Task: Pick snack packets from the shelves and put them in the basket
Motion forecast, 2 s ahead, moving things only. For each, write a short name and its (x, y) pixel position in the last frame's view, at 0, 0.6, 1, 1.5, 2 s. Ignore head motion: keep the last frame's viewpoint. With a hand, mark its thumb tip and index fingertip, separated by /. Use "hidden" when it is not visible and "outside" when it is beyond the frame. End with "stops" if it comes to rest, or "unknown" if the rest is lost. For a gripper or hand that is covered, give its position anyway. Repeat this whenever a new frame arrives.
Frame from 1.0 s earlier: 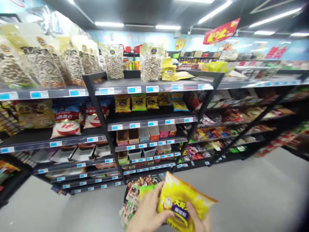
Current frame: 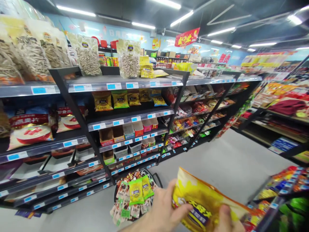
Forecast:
yellow snack packet with orange edges: (205, 206) (155, 214) (113, 200) (144, 197) hidden
left hand: (191, 209)/(182, 183) (139, 210)/(140, 188) (90, 211)/(100, 203) (120, 217)/(124, 202) outside/(176, 205)

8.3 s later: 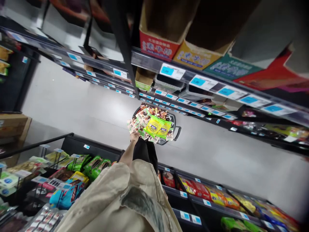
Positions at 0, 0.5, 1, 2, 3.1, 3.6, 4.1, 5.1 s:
small white and green snack packet: (135, 127) (133, 134) (130, 151) outside outside outside outside (267, 127)

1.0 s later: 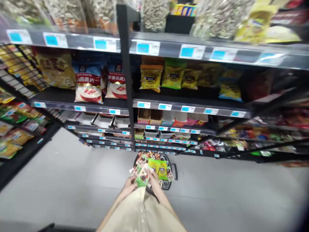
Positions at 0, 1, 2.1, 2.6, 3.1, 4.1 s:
small white and green snack packet: (143, 175) (214, 213) (222, 217) (224, 213) (210, 202) (199, 140)
left hand: (141, 184)/(140, 181) (213, 218)/(206, 218) outside outside (218, 223)/(209, 219) (176, 186)/(176, 185)
right hand: (148, 171)/(147, 170) (223, 202)/(213, 203) (240, 207)/(221, 206) (238, 204)/(223, 204) (217, 190)/(208, 194) (204, 141)/(201, 142)

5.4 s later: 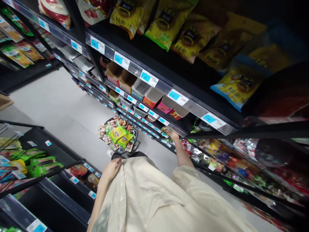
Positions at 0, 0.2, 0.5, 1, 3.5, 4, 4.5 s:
yellow snack packet with green edges: (116, 133) (116, 133) (116, 133) (116, 133) (120, 135) (116, 134) (123, 163)
left hand: (121, 161)/(124, 160) (121, 161)/(123, 160) (120, 162)/(123, 161) (121, 163)/(123, 161) (116, 135)/(116, 133) (113, 136)/(113, 134) (117, 170)/(123, 156)

